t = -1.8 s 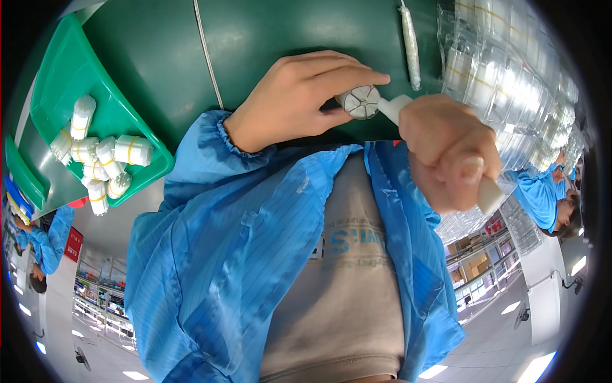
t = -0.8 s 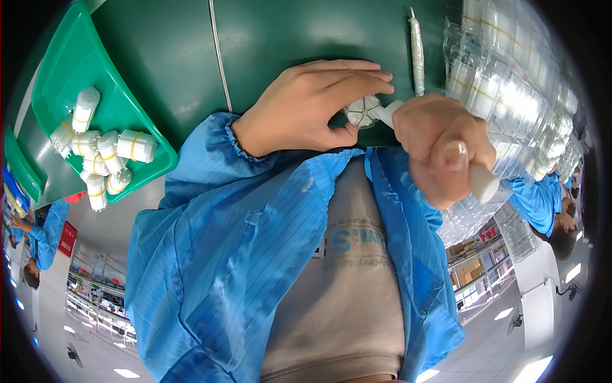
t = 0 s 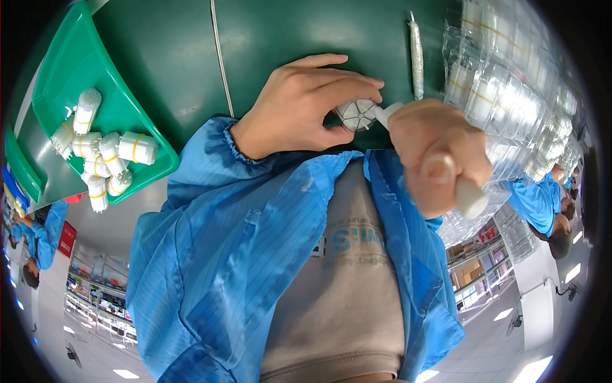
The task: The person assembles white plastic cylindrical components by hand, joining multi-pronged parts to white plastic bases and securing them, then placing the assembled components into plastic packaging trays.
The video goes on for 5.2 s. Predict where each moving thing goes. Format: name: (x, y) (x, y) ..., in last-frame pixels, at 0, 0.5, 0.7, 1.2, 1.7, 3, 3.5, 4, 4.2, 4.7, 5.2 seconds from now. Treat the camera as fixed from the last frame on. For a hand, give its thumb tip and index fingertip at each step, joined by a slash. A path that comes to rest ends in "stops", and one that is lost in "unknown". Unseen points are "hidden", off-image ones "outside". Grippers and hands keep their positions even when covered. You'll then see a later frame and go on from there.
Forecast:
white glue tube: (426, 153) (447, 161) (424, 141) (378, 126) (373, 127) (391, 103) (395, 105) (417, 144) (432, 157) (425, 145) (397, 160)
rubber-banded white pronged bundle: (358, 113) (343, 112) (355, 92) (514, 115) (504, 114) (504, 114) (504, 114) (504, 114) (504, 114) hidden hidden
rubber-banded white pronged bundle: (63, 139) (63, 139) (63, 139) (63, 139) (63, 139) (56, 145) (329, 129) (345, 105) (349, 106) (343, 117) (343, 119)
left hand: (343, 121)/(373, 97) (352, 125)/(372, 99) (406, 94)/(408, 62) (535, 96)/(556, 73) (514, 98)/(532, 94) (92, 117)/(74, 105) (332, 122)/(331, 87) (354, 115)/(353, 73) (347, 114)/(365, 83) (331, 124)/(359, 101) (348, 125)/(360, 104)
right hand: (407, 160)/(408, 158) (487, 179)/(460, 182) (450, 113)/(432, 138) (393, 70)/(382, 96) (386, 71)/(375, 91) (411, 58)/(408, 91) (425, 66)/(413, 97) (416, 130)/(402, 138) (480, 179)/(438, 176) (486, 155)/(443, 168) (426, 192)/(405, 178)

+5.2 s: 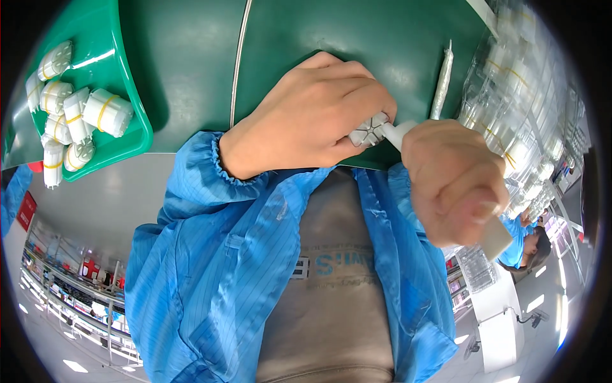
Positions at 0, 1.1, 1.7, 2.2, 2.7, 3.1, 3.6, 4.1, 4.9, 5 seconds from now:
white glue tube: (445, 184) (438, 180) (449, 171) (444, 170) (437, 171) (451, 164) (434, 160) (462, 144) hidden hidden
rubber-banded white pronged bundle: (369, 128) (359, 121) (357, 114) (358, 104) (358, 110) (353, 105) (345, 109) (362, 96) hidden hidden
left hand: (363, 137)/(386, 116) (339, 130)/(373, 104) (349, 122)/(387, 88) (351, 114)/(370, 68) (351, 121)/(374, 89) (346, 116)/(375, 81) (338, 117)/(365, 87) (359, 113)/(369, 62) (540, 153)/(543, 121) (552, 182)/(567, 150)
right hand: (484, 222)/(441, 204) (438, 177)/(421, 195) (513, 192)/(459, 192) (486, 179)/(466, 187) (465, 162)/(446, 170) (504, 175)/(461, 179) (505, 167)/(443, 185) (512, 128)/(476, 150) (335, 80)/(333, 102) (366, 79)/(364, 104)

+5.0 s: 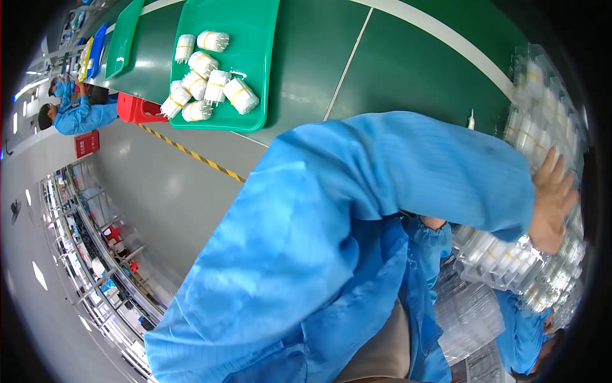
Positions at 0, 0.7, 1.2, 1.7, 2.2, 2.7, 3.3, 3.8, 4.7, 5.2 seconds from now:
white glue tube: hidden (438, 180) (468, 217) (444, 206) (430, 191) (436, 184) (442, 184) (437, 183) (446, 181) (423, 178)
rubber-banded white pronged bundle: (213, 41) (215, 24) (405, 158) (402, 175) (407, 169) (400, 170) (398, 167) (398, 164) (400, 169) (390, 167)
left hand: (566, 231)/(578, 193) (230, 27)/(216, 12) (410, 162)/(427, 147) (390, 176)/(410, 169) (405, 172)/(415, 152) (386, 175)/(411, 158) (386, 171)/(410, 150) (397, 170)/(410, 145) (393, 175)/(412, 149) (388, 174)/(411, 152)
right hand: (411, 138)/(408, 156) (454, 151)/(445, 177) (507, 235)/(474, 232) (490, 222)/(449, 226) (429, 184)/(421, 186) (457, 179)/(439, 203) (482, 182)/(452, 206) (462, 178)/(441, 200) (484, 180)/(453, 205) (398, 154)/(400, 158)

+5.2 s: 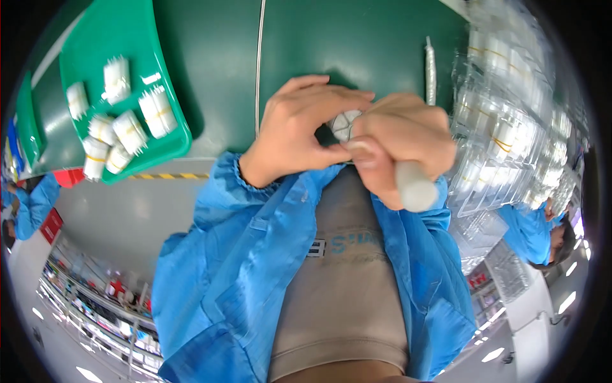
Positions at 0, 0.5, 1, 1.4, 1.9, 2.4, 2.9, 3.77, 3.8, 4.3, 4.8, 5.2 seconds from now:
white glue tube: (402, 163) (411, 132) (385, 126) (385, 126) (389, 124) (394, 123) (421, 265) (536, 198) (535, 209) (525, 186) (519, 170) (505, 217)
rubber-banded white pronged bundle: (504, 140) (504, 140) (504, 140) (504, 140) (504, 140) (504, 140) (504, 140) (504, 140) (504, 140) (504, 140) (509, 136) (483, 172)
rubber-banded white pronged bundle: (346, 126) (294, 115) (518, 83) (506, 84) (506, 84) (506, 84) (506, 84) (506, 84) (506, 84) hidden hidden hidden
rubber-banded white pronged bundle: hidden hidden hidden hidden hidden hidden hidden hidden hidden (322, 146) (333, 100) (330, 94)
left hand: (348, 140)/(366, 108) (338, 139)/(365, 90) (540, 71)/(534, 57) unknown
right hand: (363, 145)/(364, 142) (420, 95)/(409, 125) (376, 91)/(374, 118) (368, 96)/(373, 123) (375, 91)/(377, 119) (378, 91)/(377, 118) (397, 241)/(400, 225) (536, 186)/(546, 185) (531, 198)/(545, 193) (491, 169)/(523, 139) (493, 166)/(525, 129) (450, 201)/(521, 145)

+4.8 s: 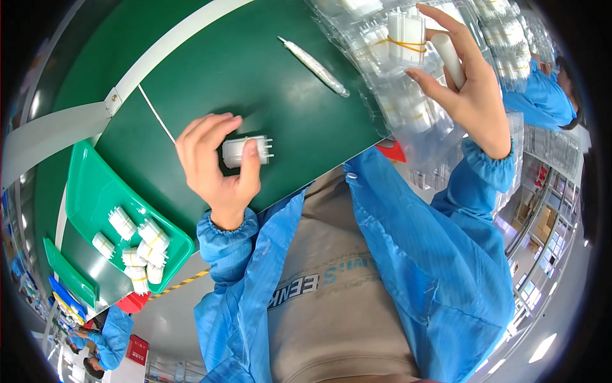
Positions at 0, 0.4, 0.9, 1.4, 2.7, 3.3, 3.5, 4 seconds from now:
white glue tube: (449, 59) (434, 135) (312, 143) (307, 138) (327, 185) (323, 187) (303, 202) (308, 186)
rubber-banded white pronged bundle: (406, 38) (366, 113) (278, 148) (262, 140) (303, 174) (301, 175) (301, 176) (298, 181)
left hand: (253, 139)/(236, 121) (245, 167)/(247, 109) (224, 113)/(296, 102) (208, 131)/(267, 88) (299, 181)/(289, 162) (302, 187)/(288, 161) stops
right hand: (421, 81)/(417, 14) (363, 168)/(381, 45) (278, 193)/(245, 116) (281, 175)/(246, 106) (344, 165)/(346, 180) (347, 188)/(348, 195) (303, 220)/(322, 205) (315, 193)/(336, 192)

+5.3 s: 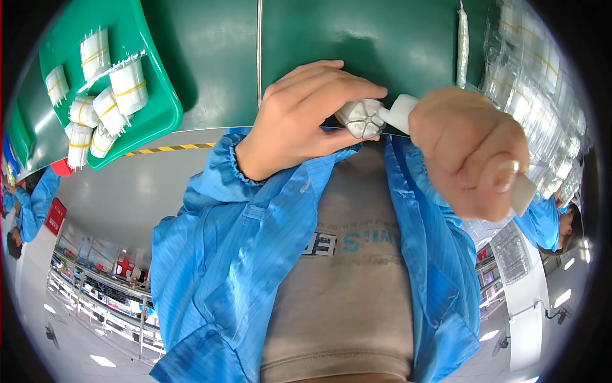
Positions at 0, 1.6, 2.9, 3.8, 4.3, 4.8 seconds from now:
white glue tube: (457, 151) hidden (478, 117) (479, 127) (482, 142) (472, 147)
rubber-banded white pronged bundle: (362, 117) (539, 124) stops
rubber-banded white pronged bundle: (348, 45) (348, 45) (384, 50) (382, 87) (380, 109) (386, 112)
left hand: (369, 127)/(377, 86) (549, 132)/(574, 132) (394, 85)/(413, 13) (387, 97)/(408, 65) (372, 114)/(404, 88) (375, 117)/(404, 91)
right hand: (488, 167)/(462, 168) (383, 43)/(371, 56) (479, 84)/(468, 110) (513, 129)/(494, 132) (538, 190)/(498, 164) (518, 194)/(480, 171)

